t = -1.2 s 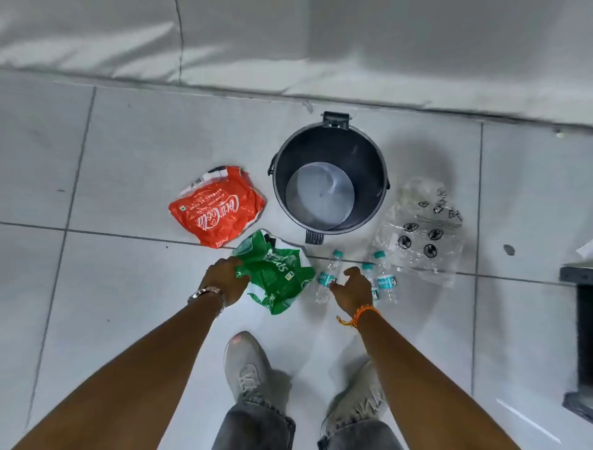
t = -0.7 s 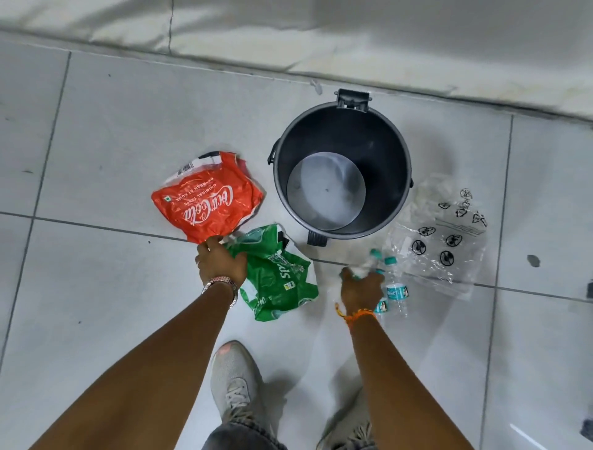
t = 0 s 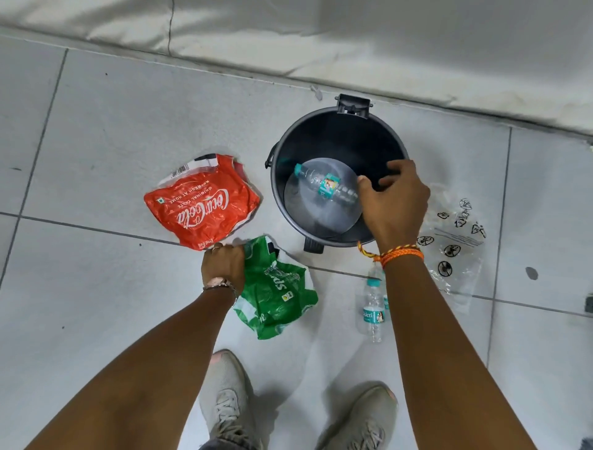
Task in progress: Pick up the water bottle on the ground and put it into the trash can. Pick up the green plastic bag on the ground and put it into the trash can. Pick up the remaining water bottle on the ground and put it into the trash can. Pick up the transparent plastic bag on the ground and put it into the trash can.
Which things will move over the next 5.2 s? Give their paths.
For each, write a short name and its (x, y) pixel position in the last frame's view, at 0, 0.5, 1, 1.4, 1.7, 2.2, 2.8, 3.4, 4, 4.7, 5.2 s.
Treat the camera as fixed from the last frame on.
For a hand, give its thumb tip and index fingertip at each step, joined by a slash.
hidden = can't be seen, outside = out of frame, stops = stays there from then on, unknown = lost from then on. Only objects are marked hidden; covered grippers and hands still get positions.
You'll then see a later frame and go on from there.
small clear water bottle with teal label: (373, 311) (373, 311) (373, 311) (373, 311) (371, 298) (450, 168) (357, 185) stops
small clear water bottle with teal label: (399, 298) (399, 298) (399, 298) (399, 298) (399, 298) (399, 298) (399, 298) (418, 252) (356, 159) stops
green Sprite plastic bag: (273, 288) (291, 234) (357, 179) (343, 197) stops
transparent printed plastic bag: (451, 243) (451, 243) (451, 243) (451, 243) (451, 243) (451, 243) (451, 243) (451, 243) (451, 243) (424, 241) (335, 190)
left hand: (234, 267)/(240, 251) (194, 215)/(179, 206) (308, 191)/(324, 176) (331, 199)/(319, 171) (311, 211)/(291, 170) (269, 169)/(274, 156) (268, 169)/(276, 155) (269, 169)/(276, 155) (271, 172)/(279, 156) (270, 170)/(275, 155) (260, 157)/(261, 160)
right hand: (364, 174)/(390, 164) (442, 254)/(453, 250) (399, 282)/(406, 285) (355, 304)/(382, 294) (361, 309)/(375, 297) (445, 156)/(485, 155) (410, 291)/(421, 284) (404, 258)/(415, 262) (446, 214)/(462, 208) (445, 233)/(454, 225) (380, 167)/(369, 114)

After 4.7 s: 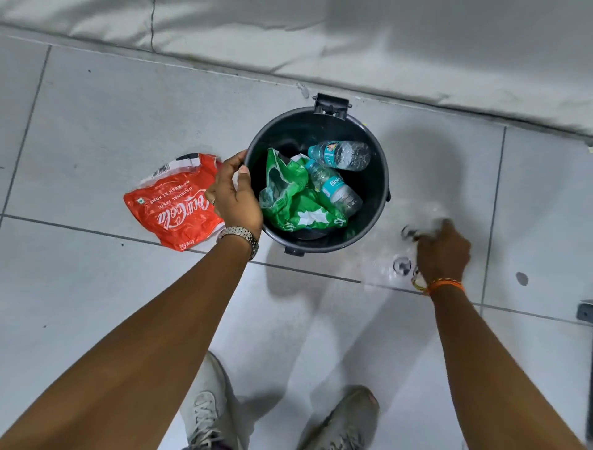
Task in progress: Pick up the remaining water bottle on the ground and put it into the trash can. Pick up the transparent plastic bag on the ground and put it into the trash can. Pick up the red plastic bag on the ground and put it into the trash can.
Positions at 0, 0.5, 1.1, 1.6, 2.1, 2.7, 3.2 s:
transparent printed plastic bag: (405, 246) (287, 195) (297, 185) (288, 177) (216, 192) stops
red Coca-Cola plastic bag: (176, 202) (176, 202) (176, 202) (176, 202) (163, 208) (100, 143) (305, 184)
left hand: (243, 171)/(251, 156) (228, 159)/(234, 161) (243, 169)/(248, 153) (243, 170)/(243, 152) (135, 244)/(138, 236) (112, 251)/(109, 238) (201, 189)/(202, 169)
right hand: (429, 237)/(438, 228) (349, 171)/(335, 115) (324, 153)/(318, 139) (282, 215)/(281, 196) (155, 202)/(150, 159) (143, 166)/(103, 129) (283, 226)/(289, 190)

